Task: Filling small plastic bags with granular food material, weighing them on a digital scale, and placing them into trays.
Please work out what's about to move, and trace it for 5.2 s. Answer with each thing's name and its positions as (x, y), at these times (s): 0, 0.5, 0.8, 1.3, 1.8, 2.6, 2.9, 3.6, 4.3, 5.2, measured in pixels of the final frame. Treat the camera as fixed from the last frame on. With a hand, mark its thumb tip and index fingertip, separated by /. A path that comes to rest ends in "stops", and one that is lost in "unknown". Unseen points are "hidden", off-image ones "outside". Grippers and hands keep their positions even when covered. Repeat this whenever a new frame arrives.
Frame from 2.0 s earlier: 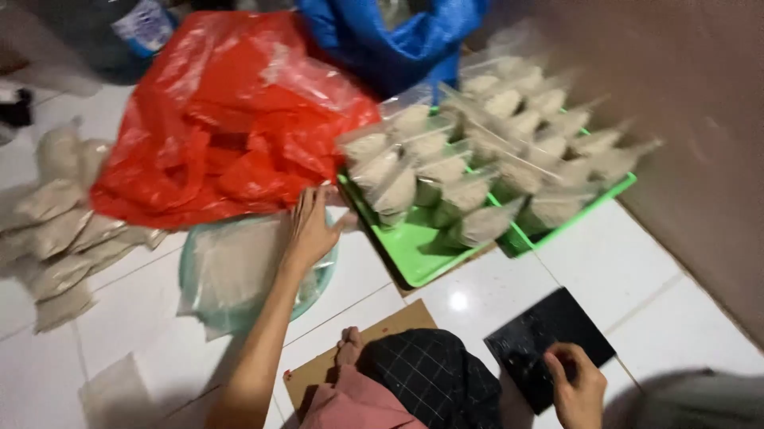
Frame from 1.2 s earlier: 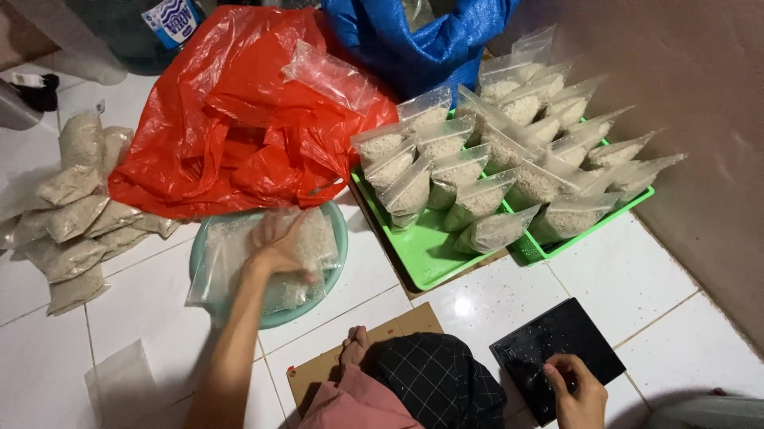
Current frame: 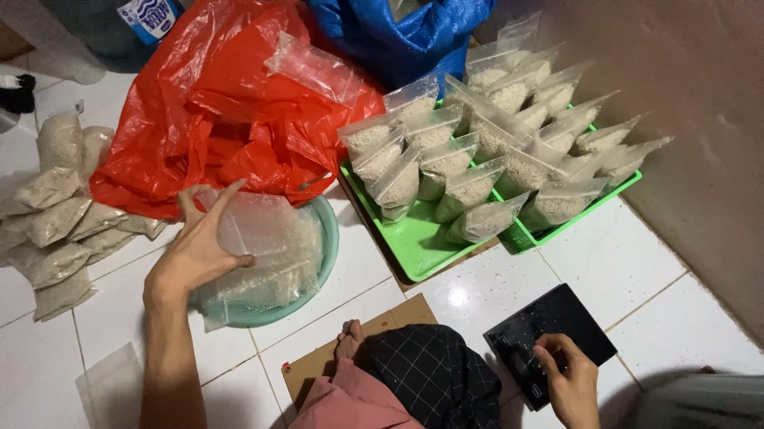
small clear plastic bag: (254, 229) (320, 204) (460, 230) outside (721, 397) (688, 402) outside outside outside outside
left hand: (247, 271)/(239, 180) (302, 261)/(300, 178) (419, 292)/(448, 208) (588, 396)/(643, 316) outside/(740, 377) outside/(698, 336) outside outside outside outside
right hand: (536, 350)/(536, 352) (533, 350)/(532, 349) (513, 343)/(516, 338) (519, 359)/(594, 307) (548, 353)/(607, 329) (507, 331)/(563, 318) (597, 396)/(695, 398) outside outside outside

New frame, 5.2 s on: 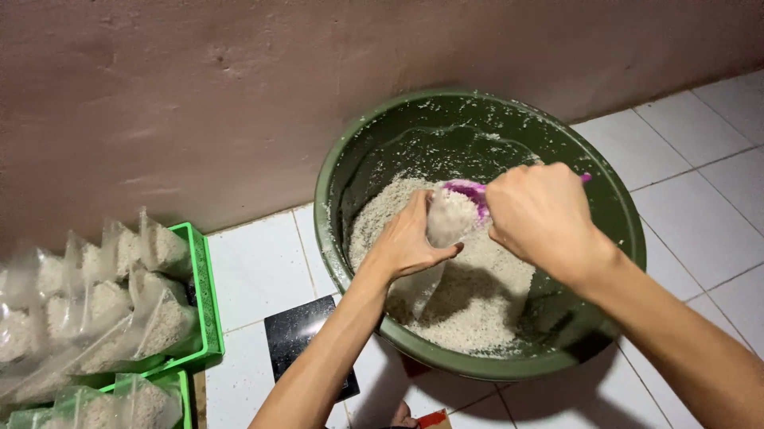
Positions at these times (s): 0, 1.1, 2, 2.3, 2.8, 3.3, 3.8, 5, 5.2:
small clear plastic bag: (434, 244) (436, 206) (444, 242) (437, 244) (439, 225) (420, 204) (428, 199) (448, 240) (448, 236)
purple plastic scoop: (481, 198) (445, 274) (536, 211) (497, 195) (489, 186) (470, 242) (454, 288) (507, 203) (489, 195)
left hand: (454, 248)/(434, 202) (443, 226)/(422, 168) (447, 263)/(436, 195) (445, 264)/(432, 198) (444, 239)/(423, 184) (440, 218)/(401, 164) (438, 219)/(411, 163) (459, 261)/(447, 195) (457, 256)/(446, 195)
right hand: (500, 221)/(522, 219) (450, 276)/(458, 259) (553, 209)/(598, 220) (510, 197)/(549, 196) (505, 179)/(519, 173) (436, 236)/(443, 229) (462, 289)/(475, 287) (528, 187)/(560, 189) (503, 191)/(536, 186)

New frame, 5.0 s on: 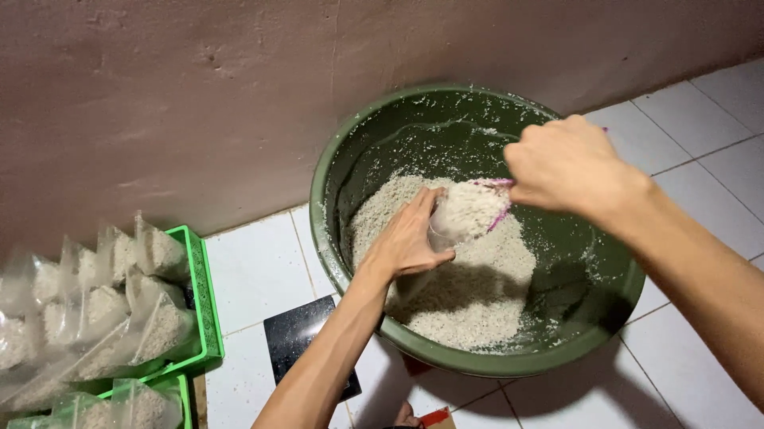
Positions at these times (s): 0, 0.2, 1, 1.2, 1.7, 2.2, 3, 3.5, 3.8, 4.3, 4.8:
small clear plastic bag: (442, 235) (441, 231) (443, 223) (442, 223) (441, 227) (443, 232) (445, 221) (449, 218) (452, 219) (446, 220) (441, 221)
purple plastic scoop: (499, 195) (480, 188) (485, 281) (497, 287) (549, 198) (490, 188) (518, 233) (494, 291) stops
left hand: (453, 256)/(440, 189) (451, 250)/(439, 189) (450, 243)/(431, 189) (448, 244)/(428, 191) (446, 246)/(427, 200) (448, 250)/(426, 193) (460, 243)/(432, 192) (454, 247)/(434, 192) (451, 249)/(434, 191) (452, 249)/(434, 194) (447, 248)/(428, 193)
right hand: (520, 179)/(552, 181) (495, 184)/(528, 179) (503, 278)/(507, 274) (518, 277)/(518, 281) (569, 192)/(593, 212) (520, 171)/(546, 177) (536, 223)/(565, 229) (489, 240)/(499, 249) (484, 200)/(486, 216) (470, 214)/(482, 222) (457, 212)/(467, 223)

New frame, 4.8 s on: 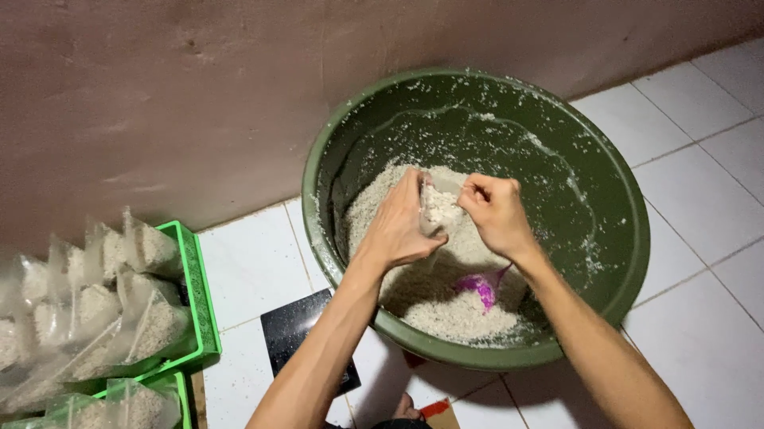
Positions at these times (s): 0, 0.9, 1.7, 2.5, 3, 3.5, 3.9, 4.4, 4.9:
small clear plastic bag: (441, 209) (427, 230) (432, 222) (427, 239) stops
purple plastic scoop: (491, 282) (491, 282) (491, 282) (478, 285) (504, 273) (492, 198) (478, 193) (466, 177) (462, 262)
left hand: (446, 235)/(427, 182) (413, 221)/(397, 227) (414, 207)/(405, 219) (415, 222)/(400, 228) (420, 223)/(403, 230) (420, 223)/(409, 226) (420, 221)/(412, 224) (418, 215)/(410, 222) (404, 206)/(390, 198)
right hand: (456, 200)/(466, 210) (446, 216)/(449, 227) (450, 204)/(454, 209) (487, 280)/(487, 271) (531, 267)/(527, 268) (517, 193)/(525, 206) (481, 181)/(498, 187) (488, 187)/(498, 183) (478, 260)/(479, 251)

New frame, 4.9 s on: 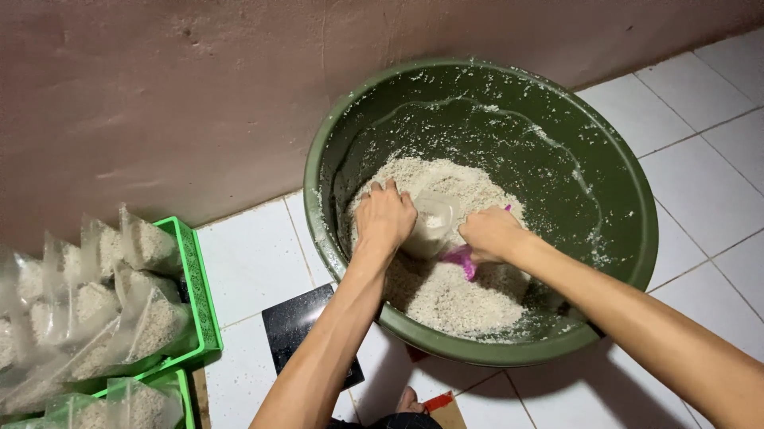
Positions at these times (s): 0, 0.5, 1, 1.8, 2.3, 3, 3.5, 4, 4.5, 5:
purple plastic scoop: (466, 254) (495, 245) (496, 181) (496, 178) (495, 177) (475, 228) (485, 262) (508, 194) (498, 194) (486, 267)
left hand: (408, 198)/(393, 190) (421, 211)/(408, 206) (420, 210)/(412, 205) (422, 210)/(410, 201) (419, 214)/(410, 207) (417, 211)/(406, 207) (418, 210)/(409, 204) (422, 214)/(411, 211) stops
right hand: (481, 252)/(482, 243) (514, 244)/(515, 241) (517, 183)/(528, 195) (524, 181)/(538, 193) (527, 182)/(537, 183) (489, 230)/(491, 218) (505, 248)/(503, 249) (540, 192)/(534, 200) (528, 191)/(532, 204) (489, 251)/(494, 249)

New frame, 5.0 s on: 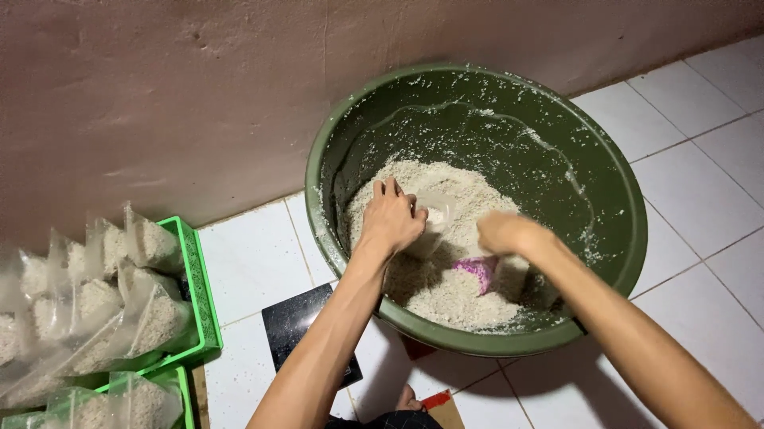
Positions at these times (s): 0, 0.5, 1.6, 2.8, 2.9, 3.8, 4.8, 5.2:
small clear plastic bag: (431, 224) (428, 210) (424, 215) (463, 148) (469, 147) (487, 140) stops
purple plastic scoop: (485, 267) (482, 249) stops
left hand: (422, 213)/(410, 213) (417, 201)/(406, 204) (412, 205)/(398, 206) (443, 222)/(415, 151) (446, 220)/(419, 150) (438, 197)/(427, 157) (423, 207)/(421, 191) (461, 232)/(431, 154)
right hand: (487, 251)/(493, 249) (450, 195)/(458, 204) (446, 201)/(453, 218) (441, 195)/(449, 153) (444, 195)/(452, 156) (448, 174)/(473, 154) (452, 163)/(474, 142) (447, 176)/(468, 147)

